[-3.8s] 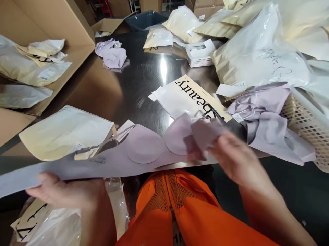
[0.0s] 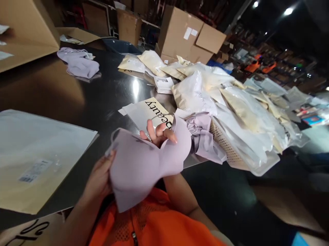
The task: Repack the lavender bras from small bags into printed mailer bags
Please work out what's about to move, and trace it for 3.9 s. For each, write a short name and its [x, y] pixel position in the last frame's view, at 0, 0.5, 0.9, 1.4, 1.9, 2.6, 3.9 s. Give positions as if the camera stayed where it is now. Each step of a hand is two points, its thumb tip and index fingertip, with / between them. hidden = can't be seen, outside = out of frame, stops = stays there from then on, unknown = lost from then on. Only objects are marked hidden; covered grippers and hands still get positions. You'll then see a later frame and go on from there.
lavender bra: [149, 163] [146, 164] [149, 164] [147, 164] [145, 162] [155, 159] [162, 160]
left hand: [123, 151]/[126, 154] [99, 154]/[97, 152] [106, 152]/[103, 144] [105, 154]/[104, 150] [106, 149]/[105, 149] [153, 175]/[156, 160] [151, 163]/[156, 167]
right hand: [178, 137]/[167, 146] [187, 151]/[171, 158] [186, 150]/[171, 150] [183, 147]/[170, 147] [180, 147]/[164, 150] [178, 151]/[159, 144] [166, 146]/[149, 149]

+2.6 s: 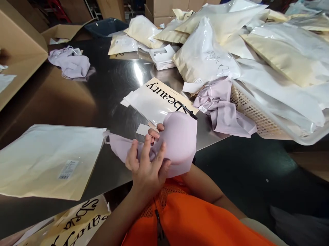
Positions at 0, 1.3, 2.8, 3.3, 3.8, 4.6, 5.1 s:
lavender bra: [164, 147] [171, 146] hidden hidden [151, 141] [160, 145] [158, 150]
lavender bra: [224, 109] [224, 109] [224, 109] [183, 109] [179, 111] stops
black thread snips: hidden hidden hidden hidden hidden [193, 130] [179, 141]
left hand: [165, 163]/[164, 147] [159, 152]/[167, 155] unknown
right hand: [190, 132]/[165, 130] [173, 130]/[156, 138] [201, 115]/[205, 107] [188, 107]/[185, 104] [215, 92]/[224, 94] [199, 134]/[193, 125] [174, 145]/[173, 135]

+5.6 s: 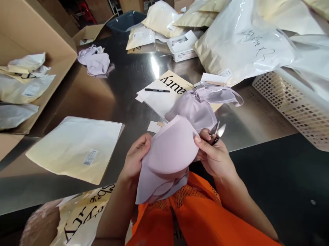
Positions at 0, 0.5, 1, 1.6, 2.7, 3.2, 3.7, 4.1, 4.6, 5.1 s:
lavender bra: [169, 157] [177, 158] [162, 163] [166, 167] [169, 167] stops
black thread snips: [216, 135] [239, 137] [203, 144] [176, 163] [177, 162] [183, 159] [178, 163] stops
left hand: [151, 138]/[150, 147] [153, 140]/[151, 153] [156, 146]/[157, 159] [161, 149]/[162, 162] [163, 151]/[162, 165] [164, 151]/[162, 164] [163, 150]/[163, 162] [164, 152]/[163, 165] [164, 151]/[166, 162] [164, 150]/[166, 161]
right hand: [194, 136]/[207, 142] [204, 138]/[227, 142] [196, 147]/[196, 136] [177, 165]/[173, 156] [178, 165]/[175, 157] [181, 162]/[180, 155] [178, 167]/[176, 157] stops

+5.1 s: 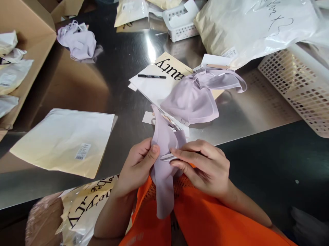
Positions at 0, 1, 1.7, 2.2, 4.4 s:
lavender bra: [166, 161] [166, 162] [167, 160] [165, 157] [147, 136]
black thread snips: [173, 157] [174, 158] [190, 145] [196, 147] [244, 104]
left hand: [158, 144]/[161, 155] [158, 144]/[163, 153] [155, 143]/[162, 144] [152, 140]/[154, 147] [156, 117]/[152, 109]
right hand: [175, 160]/[172, 152] [176, 161]/[171, 154] [182, 149]/[183, 141] [182, 149]/[183, 139] unknown

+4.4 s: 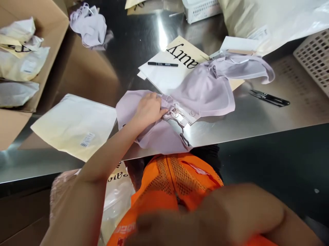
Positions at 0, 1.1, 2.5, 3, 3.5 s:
lavender bra: [153, 126] [169, 114] [169, 123] [134, 123] [153, 123]
left hand: [164, 108]/[160, 99] [64, 135]/[61, 142] [69, 131]/[75, 134] [47, 113]/[60, 121] [65, 93]/[72, 86]

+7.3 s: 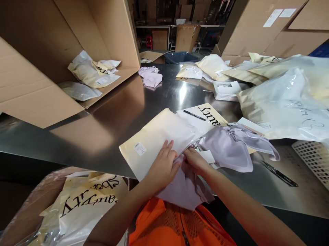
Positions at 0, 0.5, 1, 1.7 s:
lavender bra: [182, 183] [179, 168] [175, 154] [178, 150]
white and cream mailer bag with barcode: [157, 142] [165, 143] [171, 144] [176, 144]
left hand: [178, 161]/[177, 160] [154, 179]/[160, 157] [156, 165]/[154, 146] [166, 168]/[161, 152]

